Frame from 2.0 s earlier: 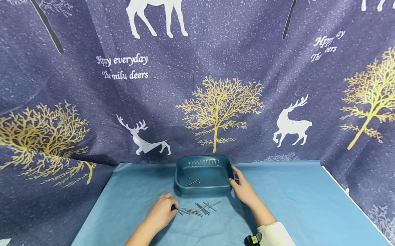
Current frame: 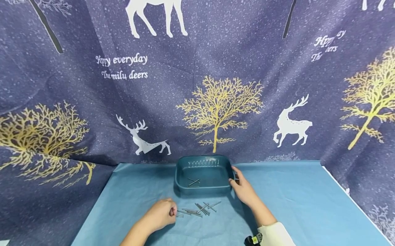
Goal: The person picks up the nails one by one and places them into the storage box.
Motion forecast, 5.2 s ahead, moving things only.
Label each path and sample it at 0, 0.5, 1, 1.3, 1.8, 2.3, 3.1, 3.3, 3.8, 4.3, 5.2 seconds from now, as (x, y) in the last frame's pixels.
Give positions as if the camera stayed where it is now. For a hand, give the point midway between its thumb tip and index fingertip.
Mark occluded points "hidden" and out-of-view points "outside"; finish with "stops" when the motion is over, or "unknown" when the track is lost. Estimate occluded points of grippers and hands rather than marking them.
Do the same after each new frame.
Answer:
metal nail: (180, 217) (179, 216) (180, 215) (181, 208) (185, 190) (189, 176) (188, 166) (189, 166) (193, 182) stops
left hand: (172, 219) (172, 221) (175, 217) (176, 211) (180, 196) (186, 182) (186, 171) (186, 170) (188, 161) (187, 164) (190, 182)

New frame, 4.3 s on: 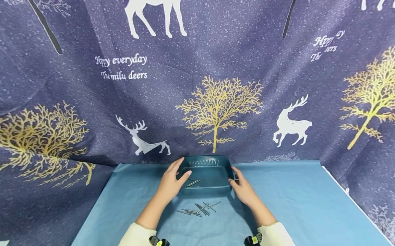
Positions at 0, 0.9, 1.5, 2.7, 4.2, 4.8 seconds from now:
left hand: (187, 165) (190, 182) (191, 200) (185, 214) (184, 215) (183, 211)

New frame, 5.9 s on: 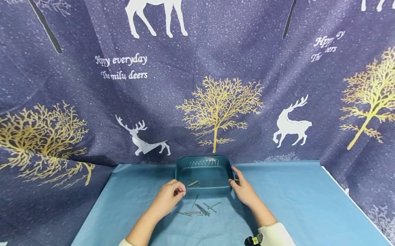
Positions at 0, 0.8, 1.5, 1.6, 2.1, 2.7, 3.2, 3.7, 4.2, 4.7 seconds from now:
metal nail: (191, 189) (188, 172) (193, 181) stops
left hand: (183, 194) (183, 176) (185, 167) (184, 167) (185, 170) (187, 180) (189, 190) (190, 202) (184, 216) (181, 220)

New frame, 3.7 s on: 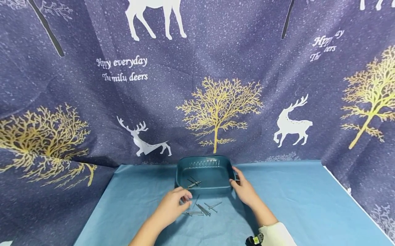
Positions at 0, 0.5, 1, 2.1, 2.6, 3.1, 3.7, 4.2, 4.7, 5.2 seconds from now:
metal nail: (187, 214) (188, 214) (187, 219) (188, 218) (188, 219) (188, 218) (188, 215) (189, 209) (190, 204) (190, 199)
left hand: (190, 202) (185, 216) (182, 220) (181, 222) (181, 223) (181, 222) (182, 219) (184, 214) (184, 208) (185, 205)

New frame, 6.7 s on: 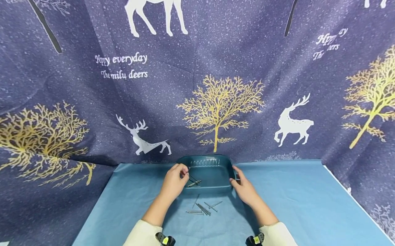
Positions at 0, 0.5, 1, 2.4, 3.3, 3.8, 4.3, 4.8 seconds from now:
metal nail: (189, 168) (189, 167) (194, 183) hidden hidden hidden hidden hidden
left hand: (187, 174) (187, 170) (186, 163) (192, 189) (196, 206) (193, 208) stops

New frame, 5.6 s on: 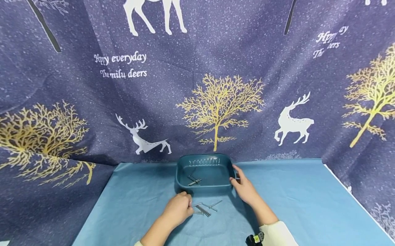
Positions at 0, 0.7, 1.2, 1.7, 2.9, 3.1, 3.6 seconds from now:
metal nail: (197, 205) (196, 204) (196, 201) (197, 195) (195, 171) (194, 169) (196, 181)
left hand: (188, 211) (187, 210) (187, 206) (190, 203) (189, 176) (188, 175) (191, 167)

